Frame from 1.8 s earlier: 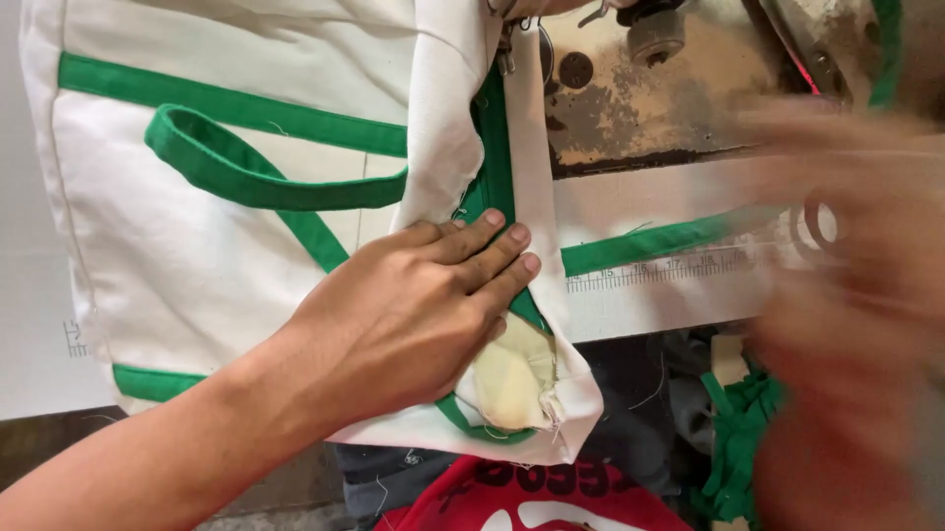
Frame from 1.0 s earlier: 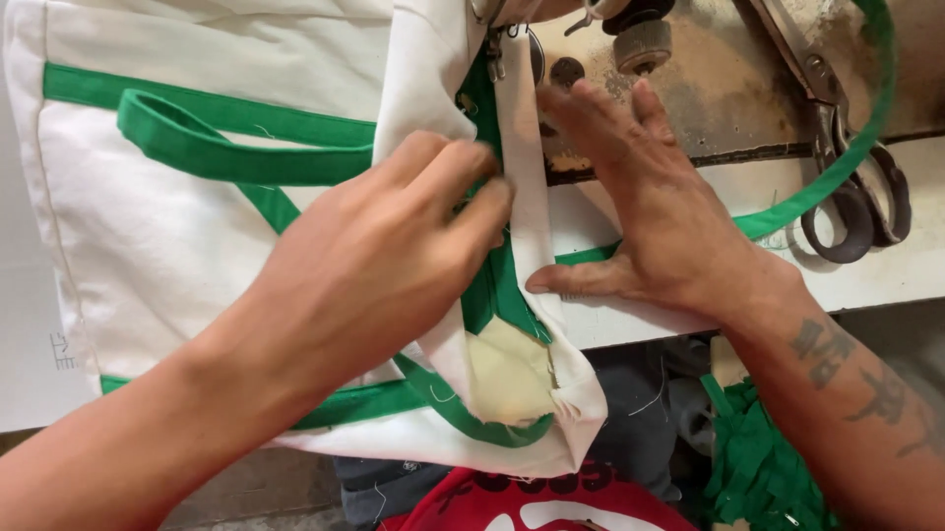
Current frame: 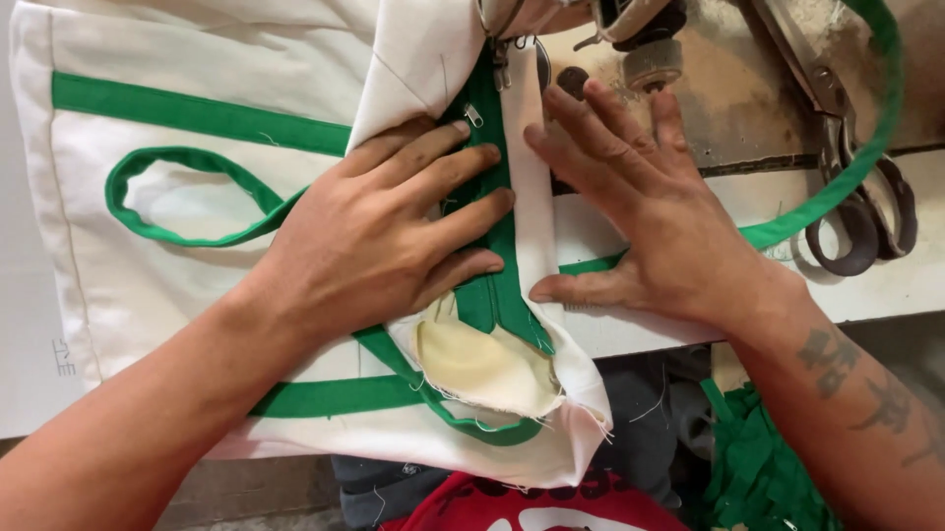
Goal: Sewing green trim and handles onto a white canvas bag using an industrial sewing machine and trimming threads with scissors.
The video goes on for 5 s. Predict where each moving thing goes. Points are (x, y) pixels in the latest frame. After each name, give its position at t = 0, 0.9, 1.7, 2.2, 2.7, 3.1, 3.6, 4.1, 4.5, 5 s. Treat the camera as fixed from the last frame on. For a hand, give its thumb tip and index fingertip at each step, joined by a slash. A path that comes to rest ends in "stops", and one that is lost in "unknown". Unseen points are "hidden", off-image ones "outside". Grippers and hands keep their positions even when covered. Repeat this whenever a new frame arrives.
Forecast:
white canvas bag with green trim and handles: (288, 192) (282, 193) (269, 59) (260, 165) (300, 195) (302, 154) (288, 168) (287, 171) (286, 165) (287, 173)
left hand: (511, 260)/(504, 200) (505, 277)/(507, 224) (469, 190)/(475, 133) (536, 441)/(523, 429) (541, 424)/(511, 455) (501, 252)/(502, 232) (491, 269)/(517, 224) (487, 259)/(481, 247) (503, 266)/(525, 213) (496, 265)/(510, 217)
right hand: (536, 293)/(533, 136) (543, 298)/(513, 190) (530, 220)/(505, 109) (517, 196)/(524, 67) (602, 234)/(595, 227) (545, 273)/(579, 271) (532, 301)/(544, 283) (548, 293)/(546, 279) (571, 235)/(570, 171) (532, 274)/(526, 190)

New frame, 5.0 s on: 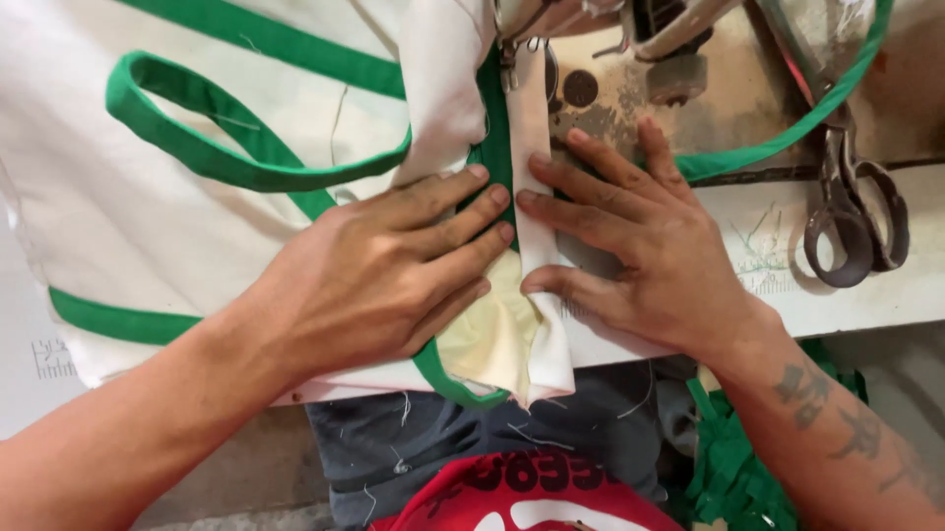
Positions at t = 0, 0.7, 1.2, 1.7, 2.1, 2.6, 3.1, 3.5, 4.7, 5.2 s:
white canvas bag with green trim and handles: (273, 177) (274, 173) (263, 130) (260, 96) (258, 105) (259, 114) (252, 54) (215, 23) (226, 62) (219, 47)
left hand: (491, 277)/(506, 228) (452, 328)/(514, 268) (483, 275)/(509, 223) (480, 210)/(497, 171) (478, 198)/(493, 151) (474, 217)/(509, 164) (461, 163)/(504, 120) (469, 159)/(497, 97) (500, 195)/(481, 106) (487, 208)/(496, 98)
right hand: (525, 283)/(522, 198) (528, 287)/(517, 197) (523, 266)/(516, 178) (522, 218)/(523, 136) (506, 215)/(526, 162) (531, 216)/(526, 177) (517, 177)/(518, 134) (524, 142)/(523, 99) outside outside

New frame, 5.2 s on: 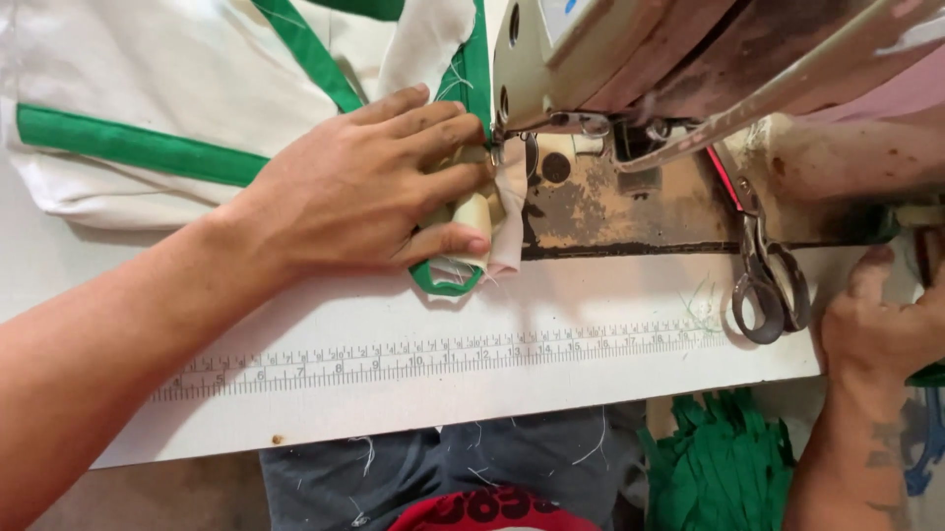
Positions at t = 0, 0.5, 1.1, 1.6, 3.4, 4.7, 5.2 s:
white canvas bag with green trim and handles: (266, 103) (251, 207) (268, 174) (242, 207) (233, 206) (260, 221) (264, 206)
left hand: (488, 257)/(495, 165) (530, 499)/(526, 471) (495, 302)/(479, 320) (472, 328)/(463, 314) (472, 260)/(502, 197) (470, 258)/(486, 223) (491, 269)/(504, 186)
right hand: (888, 246)/(929, 231) (614, 295)/(592, 270) (560, 319)/(569, 284) (524, 323)/(543, 324) (587, 137)/(589, 139) (511, 267)/(521, 190) (514, 250)/(514, 177)

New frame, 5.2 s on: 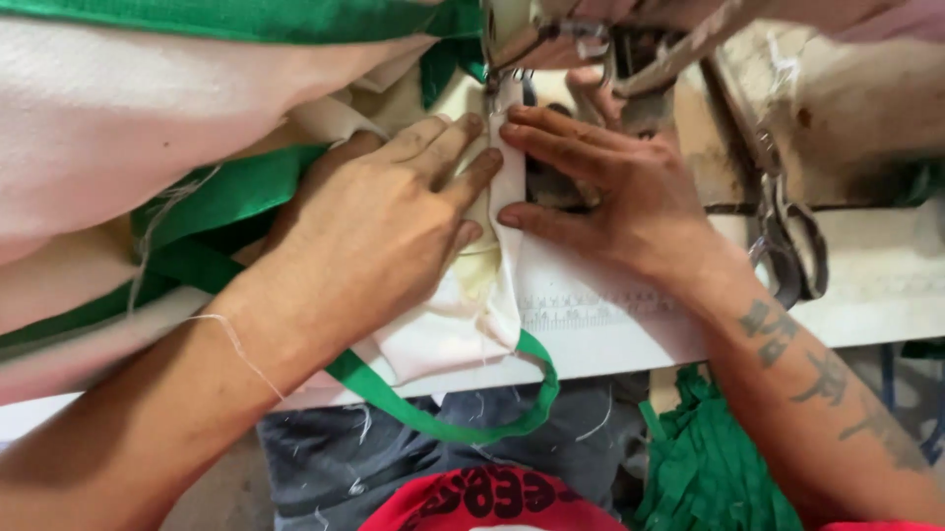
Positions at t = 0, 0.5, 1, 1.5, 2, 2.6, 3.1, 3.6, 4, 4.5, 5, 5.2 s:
white canvas bag with green trim and handles: (236, 162) (230, 134) (251, 243) (250, 229) (257, 261) (268, 251) (264, 232) (264, 198) (254, 155) (224, 166) (302, 284) (305, 298)
left hand: (484, 233)/(498, 142) (490, 228)/(467, 136) (598, 525)/(615, 483) (501, 298)/(421, 211) (486, 280)/(476, 197) (495, 304)/(510, 199) (484, 327)/(503, 192) (474, 321)/(501, 176) (462, 280)/(502, 137) (474, 310)/(486, 166) (525, 469)/(573, 385) (534, 231)/(411, 156)
right hand: (508, 213)/(508, 133) (508, 178)/(511, 97) (540, 353)/(564, 288) (640, 284)/(643, 289) (525, 335)/(530, 332) (507, 338)/(520, 331) (511, 276)/(513, 200) (515, 254)/(516, 181) (510, 209)/(508, 131) (626, 290)/(641, 261) (508, 355)/(515, 256) (456, 345)/(538, 236)

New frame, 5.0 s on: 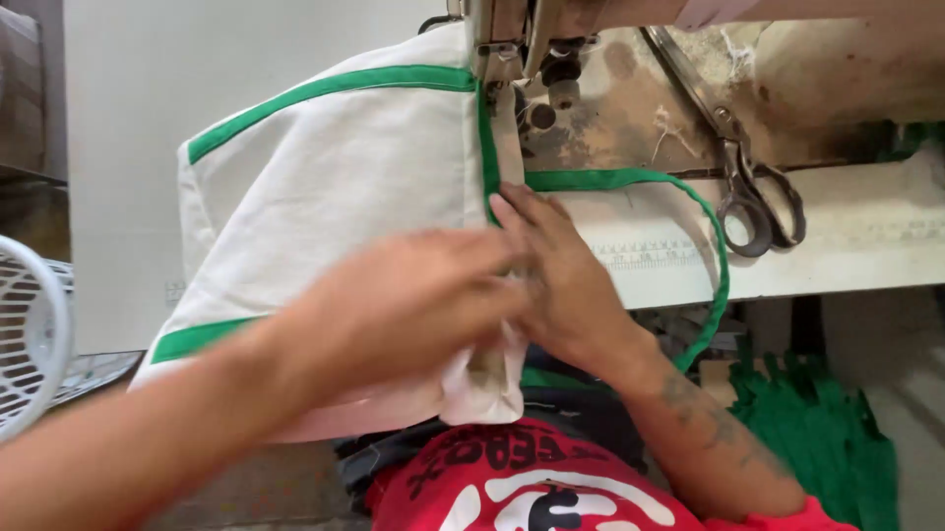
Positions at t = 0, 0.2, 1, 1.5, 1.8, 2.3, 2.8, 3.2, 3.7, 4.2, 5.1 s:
white canvas bag with green trim and handles: (354, 221) (357, 232) (353, 221) (369, 254) (361, 248) (360, 287) (372, 274) (365, 259) (353, 266) (350, 275) (339, 278)
left hand: (498, 341)/(530, 282) (490, 174)/(422, 144) (490, 284)/(419, 213) (363, 219)/(392, 232) (414, 291)/(401, 251) (423, 428)/(403, 309) (443, 201)/(410, 229) (419, 204)/(400, 230) (424, 199)/(397, 240) (439, 206)/(407, 245) (458, 259)/(436, 211)
right hand: (502, 288)/(497, 207) (463, 280)/(507, 188) (462, 335)/(431, 318) (450, 146)/(444, 150) (446, 274)/(461, 206) (469, 384)/(472, 315) (503, 160)/(478, 182) (468, 169)/(487, 142) (537, 286)/(569, 265) (647, 355)/(760, 329) (481, 498)/(513, 464)

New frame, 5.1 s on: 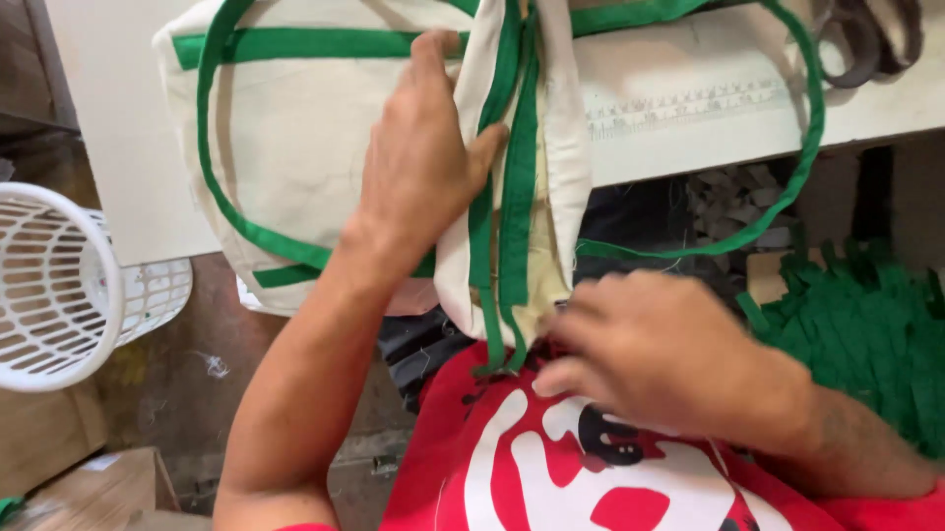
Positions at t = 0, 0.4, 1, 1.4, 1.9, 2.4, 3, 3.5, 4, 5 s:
white canvas bag with green trim and handles: (369, 155) (380, 155) (390, 166) (382, 167) (384, 161) (383, 160) (381, 145) (386, 135) (381, 118) (380, 111)
left hand: (497, 126)/(470, 61) (515, 206)/(532, 161) (564, 218)/(557, 89) (558, 234)/(559, 99) (543, 232)/(555, 97) (550, 234)/(556, 93) (540, 170)/(530, 35) (550, 169)/outside (547, 162)/outside (558, 158)/outside
right hand: (542, 368)/(572, 336) (548, 307)/(576, 304) (630, 274)/(571, 244) (600, 260)/(572, 286) (591, 262)/(600, 306) (573, 262)/(565, 291) (575, 275)/(600, 314) (596, 313)/(574, 298) (553, 100)/(591, 56) (569, 104)/(582, 95)

